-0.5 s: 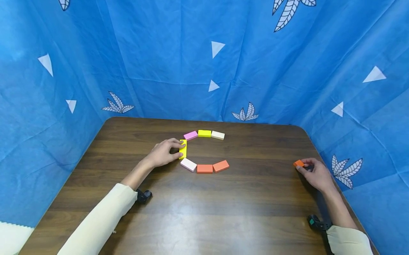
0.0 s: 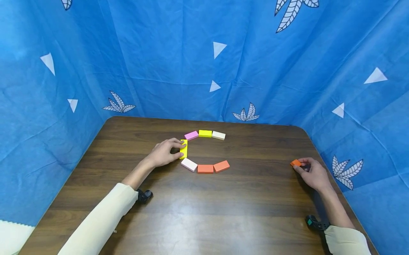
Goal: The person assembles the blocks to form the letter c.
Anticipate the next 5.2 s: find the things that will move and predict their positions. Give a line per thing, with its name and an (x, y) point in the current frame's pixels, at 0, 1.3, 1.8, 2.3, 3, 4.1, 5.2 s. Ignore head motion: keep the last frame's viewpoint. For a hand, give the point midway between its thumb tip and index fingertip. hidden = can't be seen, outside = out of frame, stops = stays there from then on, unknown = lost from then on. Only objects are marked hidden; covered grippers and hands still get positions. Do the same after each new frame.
orange rectangular block: (297, 163) (284, 163) (280, 162) (275, 161) (266, 160) (252, 159) (239, 158)
right hand: (300, 166) (286, 165) (282, 164) (276, 163) (268, 163) (253, 162) (239, 161)

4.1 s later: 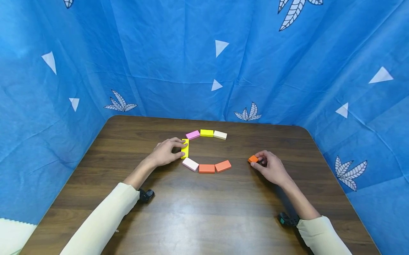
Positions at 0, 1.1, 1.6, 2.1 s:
orange rectangular block: (254, 159) (240, 158) (236, 159) (234, 159)
right hand: (255, 162) (241, 161) (236, 162) (233, 161)

